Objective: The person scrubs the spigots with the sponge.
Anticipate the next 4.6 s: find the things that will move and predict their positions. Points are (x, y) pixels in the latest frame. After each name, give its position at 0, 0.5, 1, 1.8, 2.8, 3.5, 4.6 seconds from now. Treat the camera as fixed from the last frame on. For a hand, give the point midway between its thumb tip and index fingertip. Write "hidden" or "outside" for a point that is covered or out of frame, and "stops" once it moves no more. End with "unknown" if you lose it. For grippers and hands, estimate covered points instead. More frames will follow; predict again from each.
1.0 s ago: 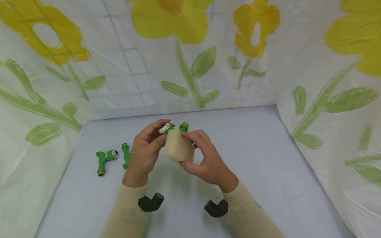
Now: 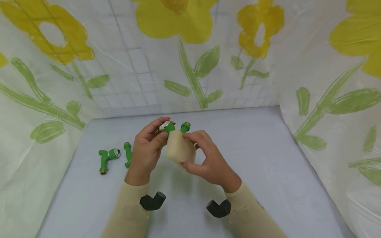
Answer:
green spigot: (173, 129) (175, 130) (174, 128) (177, 137) (174, 137) (179, 137) (183, 134)
beige sponge: (180, 147) (180, 150) (181, 147) (195, 133) (192, 134) (196, 132) (199, 130)
right hand: (183, 146) (183, 148) (185, 145) (193, 135) (192, 136) (196, 133) (198, 130)

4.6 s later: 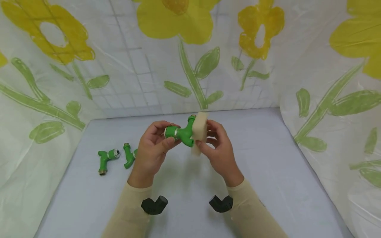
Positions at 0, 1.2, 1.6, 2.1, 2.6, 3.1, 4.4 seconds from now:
green spigot: (183, 134) (183, 129) (183, 127) (184, 128) (185, 129) (183, 131) (175, 129)
beige sponge: (199, 131) (192, 134) (199, 130) (197, 131) stops
left hand: (170, 132) (179, 137) (177, 135) (179, 136) (179, 136) (181, 139) (175, 136)

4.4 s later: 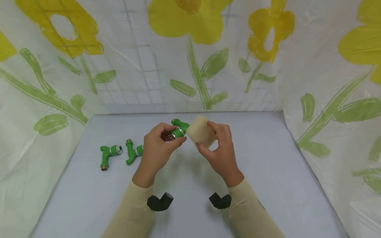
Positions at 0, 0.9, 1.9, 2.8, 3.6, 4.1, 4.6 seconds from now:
beige sponge: (201, 132) (204, 131) (204, 130) (209, 128) (202, 131) stops
left hand: (180, 135) (180, 134) (189, 141) (186, 141) (185, 136) stops

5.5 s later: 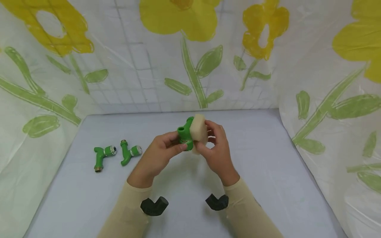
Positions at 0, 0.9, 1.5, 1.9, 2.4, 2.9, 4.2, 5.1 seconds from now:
green spigot: (186, 133) (174, 120) (175, 125) (182, 130) (184, 127) (179, 125) (178, 128) (178, 123)
beige sponge: (199, 131) (186, 138) (192, 136) (196, 133) (195, 133) (191, 137) stops
left hand: (186, 140) (178, 131) (180, 133) (180, 134) (181, 132) (177, 132) (179, 135) (180, 132)
right hand: (197, 131) (189, 137) (192, 135) (194, 133) (192, 133) stops

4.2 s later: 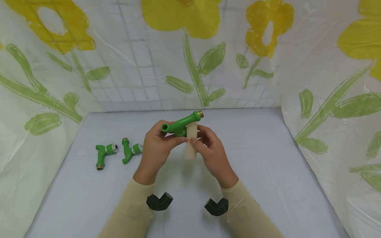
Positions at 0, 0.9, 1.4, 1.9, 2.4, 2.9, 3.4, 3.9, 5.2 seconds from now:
green spigot: (180, 126) (180, 122) (172, 121) (177, 129) (172, 127) (172, 128) (178, 134) (176, 130) (160, 139)
beige sponge: (192, 139) (193, 136) (188, 134) (200, 131) (193, 134) (192, 135) (199, 131) (195, 133) (206, 127)
left hand: (181, 134) (181, 131) (176, 125) (180, 129) (176, 128) (176, 129) (180, 132) (175, 127) (155, 137)
right hand: (191, 131) (192, 132) (190, 134) (198, 131) (194, 133) (194, 133) (198, 130) (195, 131) (206, 124)

